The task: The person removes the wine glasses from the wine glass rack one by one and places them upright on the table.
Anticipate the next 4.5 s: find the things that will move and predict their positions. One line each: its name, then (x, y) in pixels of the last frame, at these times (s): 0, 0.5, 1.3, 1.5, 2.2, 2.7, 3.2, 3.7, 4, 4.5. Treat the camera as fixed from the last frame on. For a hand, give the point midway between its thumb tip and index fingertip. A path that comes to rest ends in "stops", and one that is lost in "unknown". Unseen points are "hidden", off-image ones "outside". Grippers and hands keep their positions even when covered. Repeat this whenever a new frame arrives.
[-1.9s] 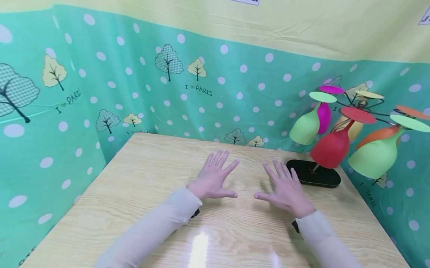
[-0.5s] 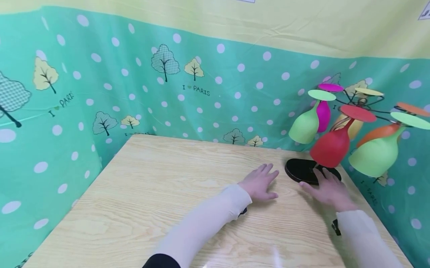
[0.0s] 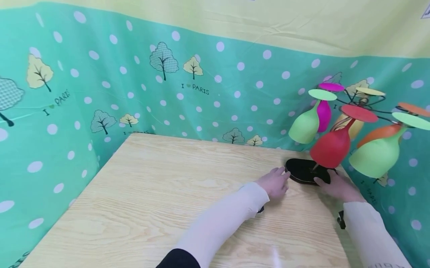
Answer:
metal wine glass rack with black oval base: (313, 170) (313, 170) (312, 170) (313, 170) (310, 171) (308, 172) (304, 172) (301, 173) (298, 173) (294, 173)
light green plastic wine glass: (380, 152) (381, 152) (380, 152) (380, 152) (376, 153) (374, 154) (369, 155) (363, 155) (360, 155) (353, 155)
left hand: (287, 180) (290, 177) (296, 187) (296, 187) (291, 185) (288, 185) (283, 185) (280, 184) (278, 182) (271, 178)
right hand: (320, 174) (328, 176) (327, 175) (328, 175) (325, 177) (323, 178) (319, 179) (317, 180) (317, 180) (312, 177)

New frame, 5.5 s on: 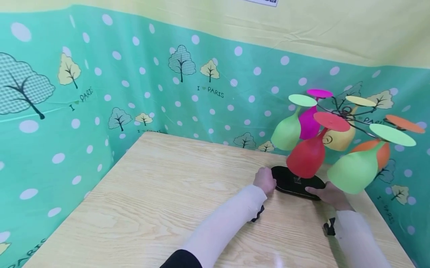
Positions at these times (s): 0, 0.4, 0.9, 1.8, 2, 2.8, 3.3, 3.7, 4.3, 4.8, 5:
metal wine glass rack with black oval base: (298, 181) (294, 180) (290, 180) (283, 178) (281, 178) (275, 177) (271, 176) (267, 176) (263, 175) (260, 175) (258, 175)
light green plastic wine glass: (357, 166) (352, 165) (347, 164) (335, 163) (332, 162) (323, 161) (317, 160) (311, 158) (304, 156) (299, 155) (297, 155)
left hand: (271, 181) (268, 181) (264, 178) (256, 176) (255, 175) (249, 174) (244, 174) (240, 173) (236, 173) (233, 173) (231, 173)
right hand: (317, 186) (314, 184) (311, 179) (302, 176) (300, 176) (294, 176) (288, 176) (283, 176) (279, 175) (275, 174) (274, 174)

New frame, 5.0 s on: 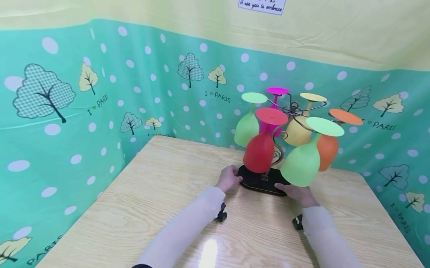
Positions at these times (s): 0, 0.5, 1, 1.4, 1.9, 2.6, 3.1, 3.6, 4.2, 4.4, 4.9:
metal wine glass rack with black oval base: (265, 178) (262, 178) (258, 177) (256, 176) (253, 176) (248, 175) (246, 175) stops
light green plastic wine glass: (304, 159) (300, 158) (295, 157) (290, 156) (286, 155) (279, 155) (276, 154) stops
left hand: (238, 176) (235, 176) (232, 175) (228, 175) (225, 174) (221, 173) (219, 173) stops
right hand: (280, 178) (277, 177) (274, 177) (270, 178) (267, 178) (263, 176) (260, 176) (260, 175) (261, 176) (260, 176) (264, 180)

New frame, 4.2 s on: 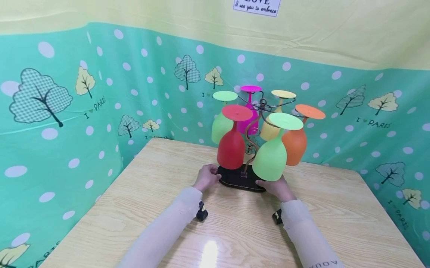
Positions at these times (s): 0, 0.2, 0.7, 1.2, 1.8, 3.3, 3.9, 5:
light green plastic wine glass: (272, 153) (270, 153) (270, 154) (268, 153) (268, 153) (263, 153) (259, 153) (273, 153)
right hand: (259, 176) (258, 176) (262, 180) (276, 182) (283, 179) (288, 125) (280, 120) (301, 122)

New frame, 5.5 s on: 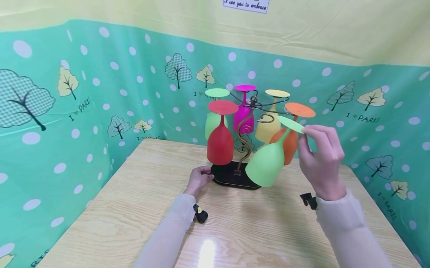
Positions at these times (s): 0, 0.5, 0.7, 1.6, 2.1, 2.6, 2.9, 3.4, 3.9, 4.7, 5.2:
light green plastic wine glass: (269, 159) (264, 167) (259, 171) (250, 174) (249, 175) (242, 171) (237, 170) (230, 170) (216, 172) (193, 162) (180, 149)
left hand: (210, 174) (209, 173) (209, 172) (220, 183) (227, 194) (223, 188) (221, 187) (212, 184) (203, 183) (186, 167) (176, 147)
right hand: (304, 131) (303, 145) (298, 150) (291, 159) (291, 165) (284, 168) (278, 171) (281, 168) (271, 168) (261, 170) (262, 175)

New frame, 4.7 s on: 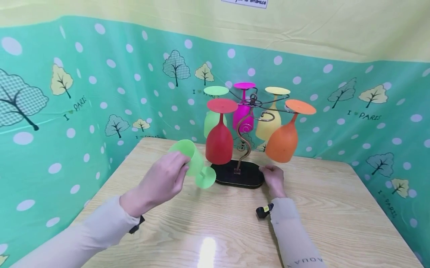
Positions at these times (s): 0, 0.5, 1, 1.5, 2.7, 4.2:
light green plastic wine glass: (191, 162) (179, 149) (169, 142) (163, 137) (161, 138) (158, 137)
left hand: (184, 167) (175, 147) (166, 136) (159, 131) (156, 132) (187, 148)

